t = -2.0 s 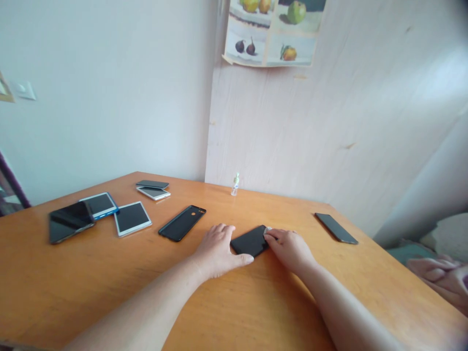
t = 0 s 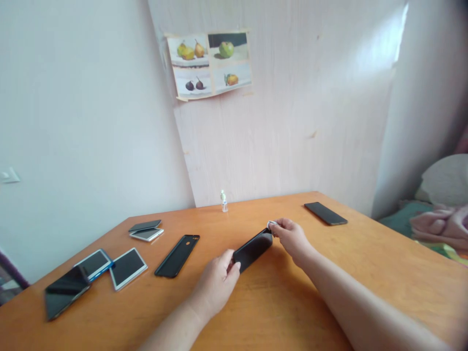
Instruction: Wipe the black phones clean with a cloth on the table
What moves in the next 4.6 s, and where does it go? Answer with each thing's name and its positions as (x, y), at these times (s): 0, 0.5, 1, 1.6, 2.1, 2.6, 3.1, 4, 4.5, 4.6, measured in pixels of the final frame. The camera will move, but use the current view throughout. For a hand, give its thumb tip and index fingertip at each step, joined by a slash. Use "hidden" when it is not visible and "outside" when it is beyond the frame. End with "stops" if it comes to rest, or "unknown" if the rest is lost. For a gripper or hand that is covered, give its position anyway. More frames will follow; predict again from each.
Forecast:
small white cloth: (272, 225) (249, 243) (241, 254) (242, 254) (254, 241) (271, 225) (268, 228) (252, 242) (266, 229) (247, 246)
right hand: (272, 224)/(273, 230) (250, 245)/(248, 249) (244, 256)/(239, 258) (242, 254)/(241, 258) (253, 242)/(252, 247) (270, 225)/(268, 229) (266, 229)/(265, 233) (252, 242)/(249, 246) (265, 229)/(263, 234) (250, 245)/(246, 250)

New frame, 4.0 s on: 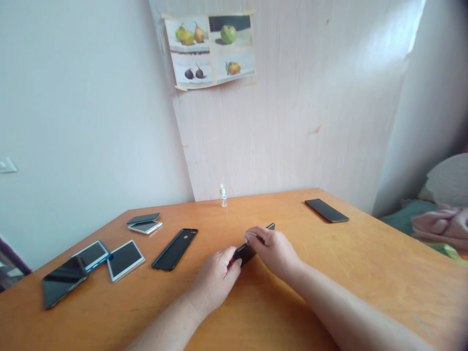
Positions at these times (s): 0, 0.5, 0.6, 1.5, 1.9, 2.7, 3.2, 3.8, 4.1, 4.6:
black smartphone: (251, 249) (250, 249) (252, 245) (248, 245) (244, 240) (218, 237) (209, 239) (213, 241) (219, 236) (221, 237)
small white cloth: (250, 237) (264, 224) (244, 242) (270, 226) (267, 216) (234, 216) (210, 227) (211, 228) (232, 216) (235, 215)
left hand: (238, 262)/(241, 266) (238, 261)/(240, 265) (238, 261)/(241, 265) (237, 257)/(236, 262) (236, 258)/(236, 255) (214, 240)/(221, 234) (210, 237)/(217, 233) (213, 240)/(221, 237) (215, 240)/(221, 235) (216, 242)/(222, 237)
right hand: (250, 237)/(247, 241) (264, 225)/(261, 229) (247, 241)/(243, 245) (265, 228)/(271, 241) (264, 220)/(264, 224) (234, 220)/(235, 227) (211, 231)/(208, 227) (210, 228)/(214, 235) (227, 216)/(238, 229) (232, 216)/(241, 230)

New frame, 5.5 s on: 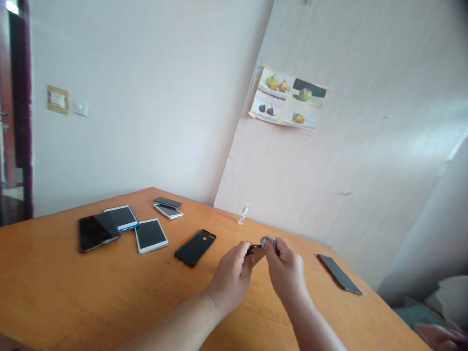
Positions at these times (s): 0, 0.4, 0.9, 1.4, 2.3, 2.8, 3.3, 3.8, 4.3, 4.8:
black smartphone: (256, 254) (254, 256) (252, 254) (255, 253) (264, 273) (265, 276) (272, 276) stops
small white cloth: (268, 241) (260, 243) (256, 242) (275, 243) (281, 254) (271, 265) (292, 253) (292, 260) (264, 271) (265, 274)
left hand: (253, 257)/(257, 255) (253, 256)/(257, 255) (253, 256)/(258, 256) (250, 253)/(253, 247) (259, 259)/(259, 256) (256, 278)/(260, 277) (261, 278)/(262, 281) (259, 278)/(255, 287) stops
right hand: (265, 241)/(267, 257) (261, 245)/(257, 252) (257, 244)/(256, 256) (272, 244)/(268, 253) (277, 255)/(282, 273) (273, 273)/(275, 279) (292, 253)/(290, 265) (290, 260)/(289, 256) (270, 270)/(262, 270) (270, 267)/(264, 271)

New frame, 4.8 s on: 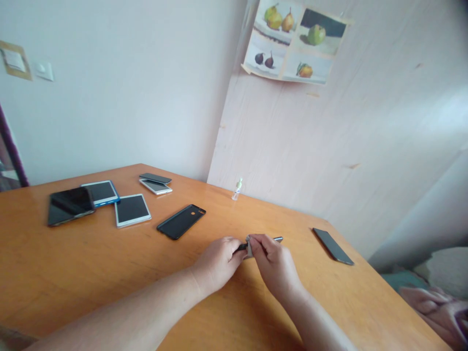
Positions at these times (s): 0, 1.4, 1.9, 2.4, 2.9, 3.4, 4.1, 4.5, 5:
small white cloth: (250, 247) (271, 238) (275, 236) (246, 242) (254, 242) (281, 235) (271, 243) (272, 245) (273, 246)
left hand: (245, 251)/(243, 259) (248, 254)/(244, 262) (247, 252)/(241, 261) (246, 252)/(246, 261) (247, 253)/(245, 261) (245, 249)/(239, 259) (240, 242)/(234, 250) stops
right hand: (255, 241)/(251, 244) (270, 236)/(270, 245) (275, 234)/(273, 242) (250, 243)/(248, 250) (257, 240)/(256, 248) (283, 230)/(282, 242) (273, 244)/(273, 248) (274, 249)/(273, 250) (275, 250)/(274, 252)

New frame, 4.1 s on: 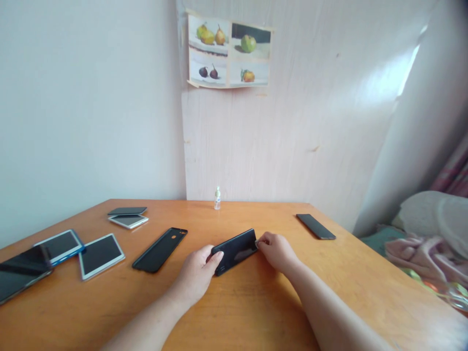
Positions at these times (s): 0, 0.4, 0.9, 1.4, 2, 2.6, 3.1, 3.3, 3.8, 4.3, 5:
black smartphone: (235, 252) (236, 252) (236, 253) (236, 254) (235, 255) (236, 259) (237, 260) (237, 260) (235, 263) stops
small white cloth: (258, 244) (260, 246) (260, 247) (261, 249) (262, 239) (256, 247) (256, 249) (256, 246) (250, 251) (222, 275) (240, 252)
left hand: (223, 255)/(220, 264) (224, 254)/(222, 264) (224, 254)/(222, 264) (223, 255)/(221, 264) (223, 257)/(224, 248) (237, 281)/(226, 255) (235, 286)/(225, 263) (236, 285)/(225, 265) (234, 289)/(222, 257) (225, 287)/(220, 252) (225, 287)/(221, 251)
right hand: (260, 245)/(261, 249) (263, 249)/(261, 251) (263, 250)/(263, 252) (264, 251)/(264, 254) (262, 238)/(261, 243) (258, 244)/(258, 248) (258, 247)/(258, 248) (260, 244)/(259, 243) (251, 251)/(254, 256) (232, 282)/(224, 290) (245, 263)/(238, 253)

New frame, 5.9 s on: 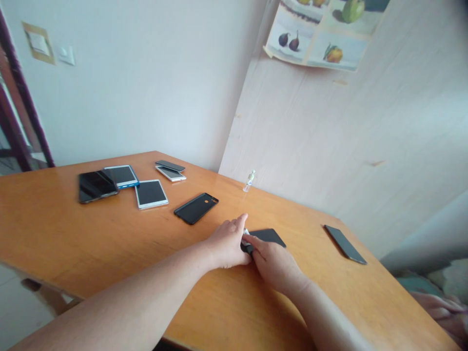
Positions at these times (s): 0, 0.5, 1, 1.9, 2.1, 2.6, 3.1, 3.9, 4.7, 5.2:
small white cloth: (246, 237) (246, 238) (246, 242) (283, 242) (256, 245) (255, 245) (248, 241) (273, 229) (263, 235) (254, 236)
left hand: (247, 257)/(246, 216) (247, 258)/(247, 217) (247, 256)/(247, 220) (245, 255)/(249, 229) (246, 253)/(248, 229) (245, 253)/(249, 229) (245, 253)/(248, 228) (246, 256)/(247, 221) stops
right hand: (257, 252)/(243, 238) (261, 256)/(245, 242) (262, 263)/(246, 245) (279, 272)/(272, 245) (263, 287)/(253, 264) (266, 278)/(254, 252) (263, 268)/(248, 247) (277, 248)/(267, 232) (271, 245)/(264, 247) (259, 247)/(251, 249)

